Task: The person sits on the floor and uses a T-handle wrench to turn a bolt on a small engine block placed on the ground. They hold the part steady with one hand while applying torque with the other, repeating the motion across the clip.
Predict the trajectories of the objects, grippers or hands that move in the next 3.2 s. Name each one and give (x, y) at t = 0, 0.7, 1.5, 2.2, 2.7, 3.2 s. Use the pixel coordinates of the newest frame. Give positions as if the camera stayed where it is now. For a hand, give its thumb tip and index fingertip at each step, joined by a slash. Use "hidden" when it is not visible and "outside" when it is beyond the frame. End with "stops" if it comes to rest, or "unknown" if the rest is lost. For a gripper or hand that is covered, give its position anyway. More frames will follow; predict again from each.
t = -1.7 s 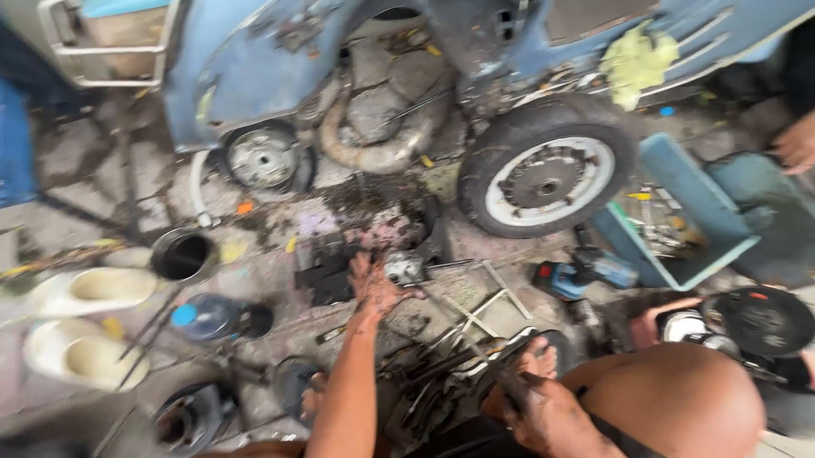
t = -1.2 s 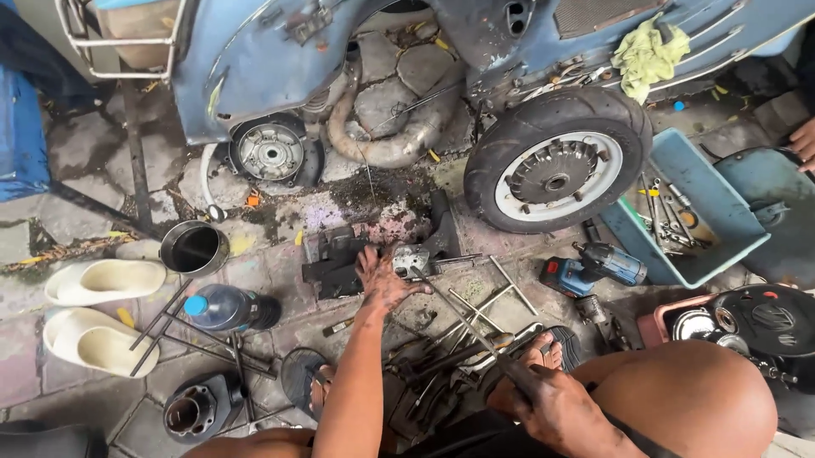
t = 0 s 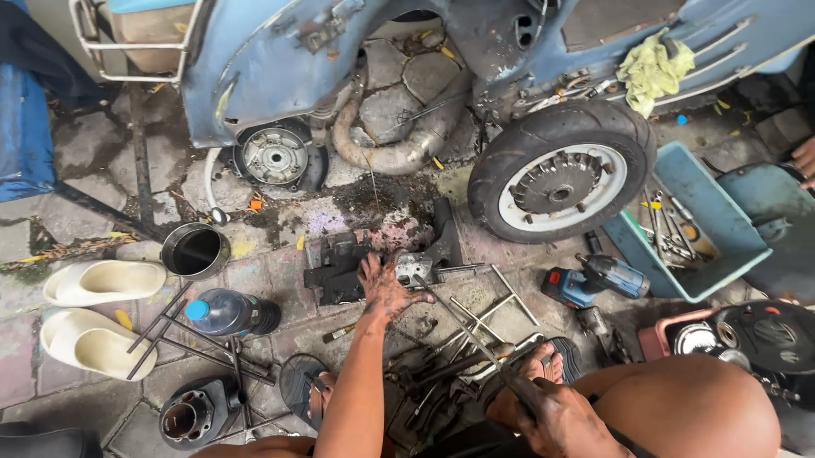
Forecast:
right hand: (526, 409)/(512, 377) (530, 389)/(522, 368) (511, 410)/(493, 370) (525, 419)/(506, 380) (544, 386)/(527, 371) (534, 405)/(507, 363)

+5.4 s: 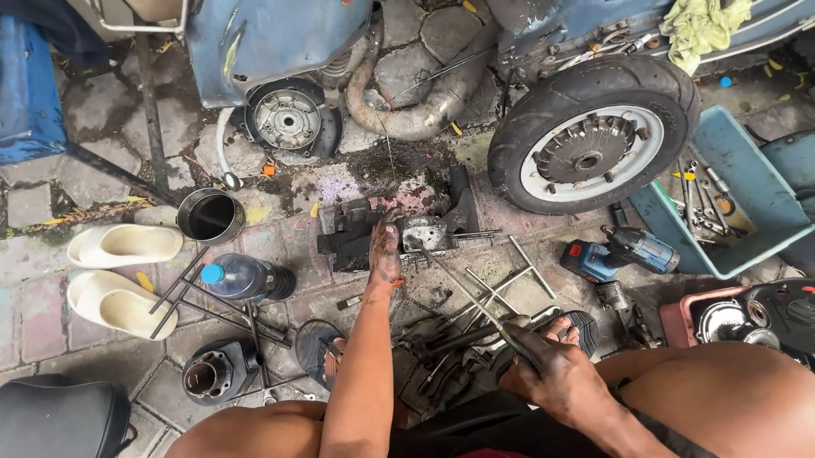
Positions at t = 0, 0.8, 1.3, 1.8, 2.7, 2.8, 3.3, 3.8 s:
long screwdriver with dark green handle: (489, 317) (478, 319) (466, 320) (462, 330) (482, 313) (470, 321) (483, 314) (478, 331)
left hand: (397, 227)/(387, 217) (430, 253)/(388, 205) (386, 224)/(398, 226) (378, 229)/(391, 208) (391, 225)/(386, 210) (389, 226)/(387, 205) (391, 224)/(389, 211) (399, 222)/(390, 214)
right hand: (527, 368)/(516, 326) (495, 369)/(491, 355) (491, 375)/(486, 350) (488, 378)/(484, 348) (501, 372)/(502, 343) (494, 370)/(496, 343) (503, 368)/(501, 343) (500, 378)/(502, 352)

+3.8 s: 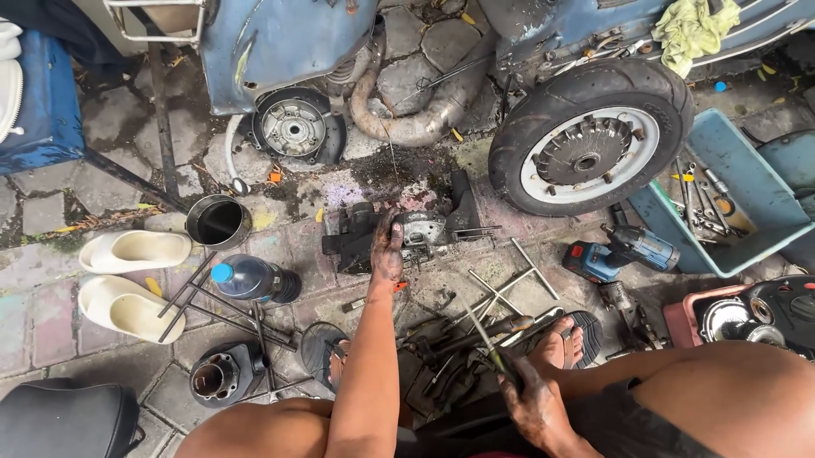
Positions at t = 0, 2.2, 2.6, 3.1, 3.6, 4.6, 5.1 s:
long screwdriver with dark green handle: (480, 331) (495, 301) (491, 297) (493, 292) (516, 287) (517, 317) (518, 311)
left hand: (400, 226)/(392, 218) (434, 245)/(386, 209) (437, 243)/(394, 218) (372, 223)/(387, 210) (379, 215)/(385, 218) (393, 223)/(387, 212) (387, 221)/(387, 202)
right hand: (503, 377)/(504, 351) (521, 355)/(513, 331) (531, 355)/(524, 327) (538, 343)/(525, 312) (575, 328)/(542, 314) (544, 360)/(540, 330) (566, 349)/(546, 323)

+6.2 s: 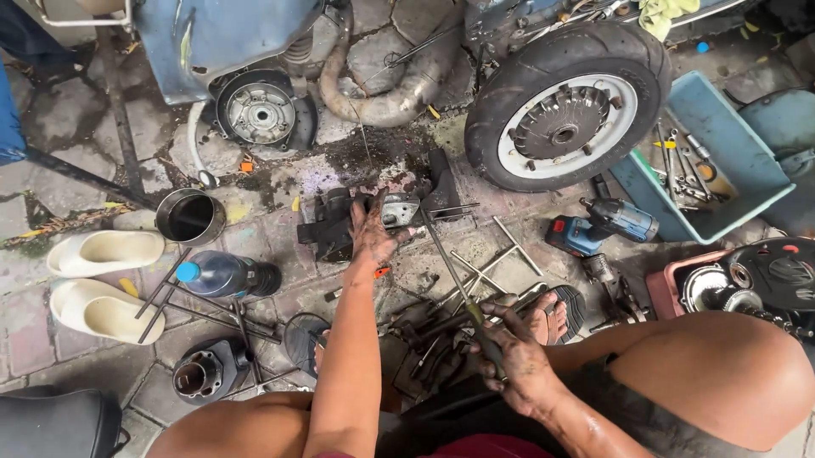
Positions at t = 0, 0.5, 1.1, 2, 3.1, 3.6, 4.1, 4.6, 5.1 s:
long screwdriver with dark green handle: (462, 293) (484, 278) (487, 259) (493, 243) (504, 239) (504, 235) (503, 234) (484, 225) (476, 228)
small brush with orange handle: (341, 291) (341, 291) (341, 291) (341, 291) (341, 291) (360, 281) (420, 279) stops
left hand: (412, 228)/(380, 188) (386, 220)/(365, 188) (366, 206)/(364, 192) (335, 202)/(332, 194) (284, 235)/(282, 227) (366, 291)/(358, 287) (414, 282)/(424, 264) (399, 228)/(342, 227) (400, 220)/(339, 221)
right hand: (486, 323)/(482, 310) (506, 331)/(505, 304) (535, 301)/(515, 268) (549, 281)/(524, 244) (581, 280)/(549, 246) (581, 257)/(549, 232) (558, 264)/(532, 233) (547, 237)/(516, 224) (536, 252)/(510, 224)

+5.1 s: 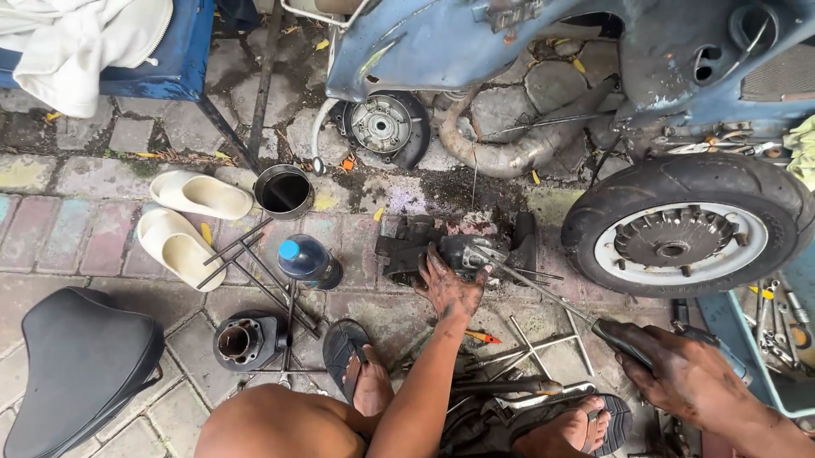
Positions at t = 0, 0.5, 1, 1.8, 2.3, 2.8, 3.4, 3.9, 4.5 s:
long screwdriver with dark green handle: (573, 312) (579, 314) (575, 311) (562, 302) (560, 297) (568, 303) (576, 299) (574, 304) (593, 300)
left hand: (485, 269)/(426, 248) (492, 285)/(431, 267) (493, 288)/(427, 272) (495, 284)/(438, 269) (494, 285)/(427, 270) (494, 285)/(441, 275) (492, 288)/(442, 260) stops
right hand: (633, 362)/(613, 323) (631, 366)/(613, 332) (631, 360)/(603, 324) (620, 342)/(587, 305) (617, 337)/(586, 305) (634, 342)/(608, 333) (608, 357)/(622, 358) (593, 342)/(612, 360) (615, 321)/(625, 355)

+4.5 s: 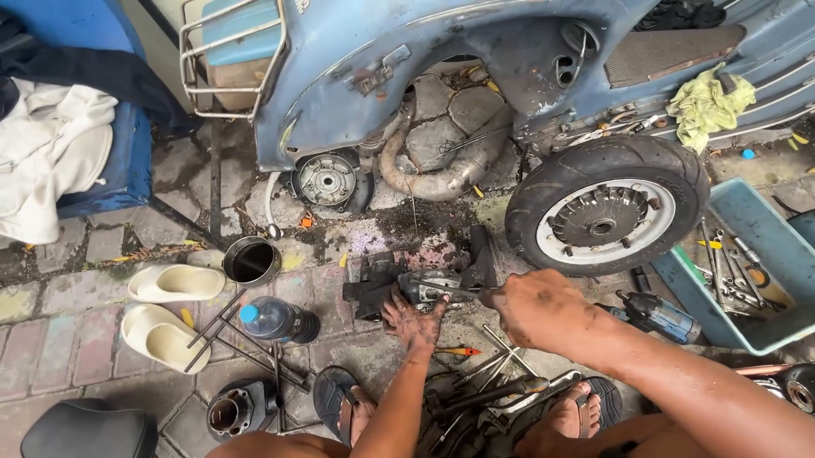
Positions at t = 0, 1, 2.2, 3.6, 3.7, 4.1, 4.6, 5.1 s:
long screwdriver with dark green handle: (481, 296) (454, 282) (456, 289) (437, 288) (439, 282) (436, 283) (440, 290) (464, 287)
left hand: (446, 305)/(397, 294) (436, 289)/(383, 295) (446, 299)/(387, 298) (445, 296)/(382, 296) (443, 297)/(381, 296) (444, 300)/(384, 298) stops
right hand: (503, 310)/(515, 336) (482, 298)/(498, 315) (499, 299)/(518, 308) (483, 281)/(502, 289) (485, 280)/(504, 288) (480, 272)/(499, 280) (445, 285)/(471, 314) (478, 309)/(498, 320)

